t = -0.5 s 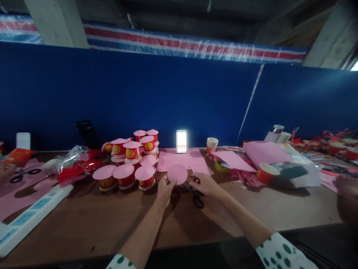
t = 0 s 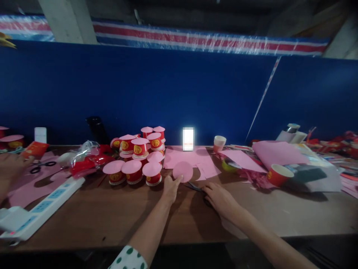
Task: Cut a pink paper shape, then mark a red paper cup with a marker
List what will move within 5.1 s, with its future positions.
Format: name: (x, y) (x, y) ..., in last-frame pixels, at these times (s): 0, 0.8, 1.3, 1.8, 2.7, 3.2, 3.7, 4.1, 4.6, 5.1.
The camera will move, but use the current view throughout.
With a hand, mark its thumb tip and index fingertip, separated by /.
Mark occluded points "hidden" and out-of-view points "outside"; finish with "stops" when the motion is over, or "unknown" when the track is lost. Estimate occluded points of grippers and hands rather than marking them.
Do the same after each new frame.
pink paper circle: (183, 172) (183, 170) (184, 164) (184, 164) (186, 166) (187, 166) (186, 166) stops
black-handled scissors: (201, 191) (211, 174) (206, 166) (203, 167) stops
left hand: (183, 175)/(180, 170) (184, 171)/(182, 169) (186, 163)/(183, 161) (185, 164)/(183, 164) (187, 164)/(186, 164) (187, 165)/(186, 165) (187, 165)/(186, 165) (188, 165)/(186, 165) (187, 167)/(186, 166) (188, 168)/(186, 167)
right hand: (207, 196)/(204, 193) (209, 178)/(206, 171) (204, 166)/(202, 160) (201, 169)/(199, 166) (199, 172)/(196, 167) stops

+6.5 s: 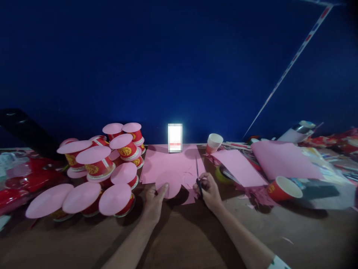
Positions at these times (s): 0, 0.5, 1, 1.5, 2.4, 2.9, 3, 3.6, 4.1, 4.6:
pink paper circle: (168, 184) (162, 181) (165, 178) (167, 178) (169, 176) (169, 176) (169, 175) (170, 178) stops
black-handled scissors: (199, 182) (196, 209) (191, 221) (191, 225) (197, 229) (194, 226) (192, 225) (185, 221) (182, 214) (183, 215)
left hand: (168, 186)/(167, 181) (161, 182)/(160, 180) (166, 185)/(164, 181) (167, 185)/(164, 179) (165, 183)/(164, 181) (165, 183)/(162, 182) (164, 182)/(161, 181) (165, 184)/(163, 185) stops
right hand: (194, 185)/(199, 179) (209, 216)/(203, 206) (206, 233)/(194, 212) (210, 228)/(203, 220) (213, 238)/(200, 223) (201, 238)/(190, 218) (198, 241)/(189, 219) (184, 228)/(182, 214) (182, 221)/(180, 208) (182, 219)/(181, 207)

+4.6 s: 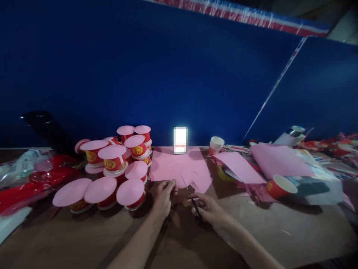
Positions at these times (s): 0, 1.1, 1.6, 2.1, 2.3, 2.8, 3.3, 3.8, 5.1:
black-handled scissors: (194, 203) (195, 203) (197, 207) (192, 217) (194, 219) stops
left hand: (177, 180)/(173, 183) (176, 180)/(173, 183) (173, 178)/(171, 181) (172, 180)/(169, 175) (173, 181)/(166, 174) (192, 199)/(195, 188) (194, 203)/(195, 191) stops
right hand: (191, 210)/(189, 201) (193, 203)/(190, 201) (201, 216)/(198, 208) (201, 233)/(198, 224) (200, 201)/(198, 194) (200, 191)/(201, 191) (198, 174)/(197, 174) (192, 173)/(192, 169) (192, 166)/(195, 165)

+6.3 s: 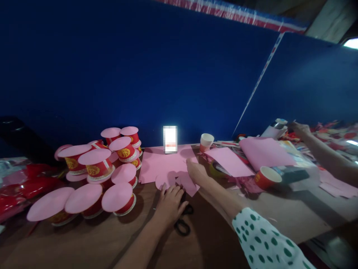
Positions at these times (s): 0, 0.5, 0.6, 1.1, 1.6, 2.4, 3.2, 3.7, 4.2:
red paper cup: (206, 140) (206, 140) (206, 140) (206, 140) (206, 140) (206, 140) (204, 141) (204, 140) (211, 128)
pink paper offcut: (189, 184) (189, 184) (189, 184) (189, 184) (189, 184) (194, 173) (197, 168) stops
right hand: (190, 166)/(188, 162) (224, 185)/(225, 185) unknown

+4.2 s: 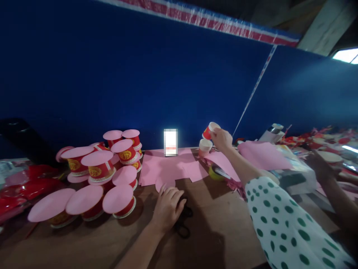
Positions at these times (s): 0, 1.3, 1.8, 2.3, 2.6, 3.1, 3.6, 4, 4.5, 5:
pink paper circle: (165, 183) (165, 183) (168, 185) (173, 173) (179, 175) (179, 178) stops
red paper cup: (211, 132) (153, 181) (152, 179) (157, 182) (169, 185) (170, 188) stops
left hand: (184, 200)/(186, 193) (163, 191)/(159, 185) (157, 192)/(159, 185) (164, 190)/(156, 181) (172, 190)/(163, 177) (176, 195)/(163, 178) (176, 194)/(168, 181) stops
right hand: (210, 132)/(212, 134) (182, 205)/(184, 200) (176, 197)/(171, 187) (175, 179)/(173, 176) (184, 179)/(180, 171) (183, 193)/(176, 188) (183, 195)/(177, 191) (183, 195)/(177, 191) (208, 171)/(207, 169) (224, 179)/(223, 175)

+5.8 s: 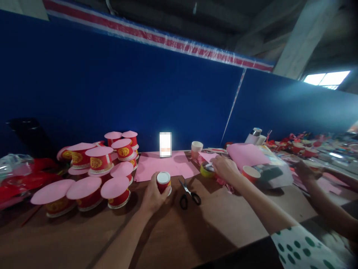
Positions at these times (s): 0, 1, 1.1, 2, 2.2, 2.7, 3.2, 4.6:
red paper cup: (164, 183) (172, 190) stops
white marker: hidden (169, 176) (170, 175) (176, 173) (176, 173) (176, 173) (177, 172) (193, 213)
left hand: (169, 186)/(162, 173) (161, 176)/(161, 173) (162, 177)/(162, 173) (167, 181)/(170, 178) (167, 182)/(171, 178) (167, 183)/(170, 180) (169, 183)/(171, 184) (174, 216)/(171, 220)
right hand: (214, 163)/(211, 164) (175, 176)/(174, 174) (176, 175)/(175, 172) (175, 172)/(174, 174) (175, 172)/(174, 174) (175, 172)/(175, 175) (176, 171)/(176, 175) (201, 218)/(192, 214)

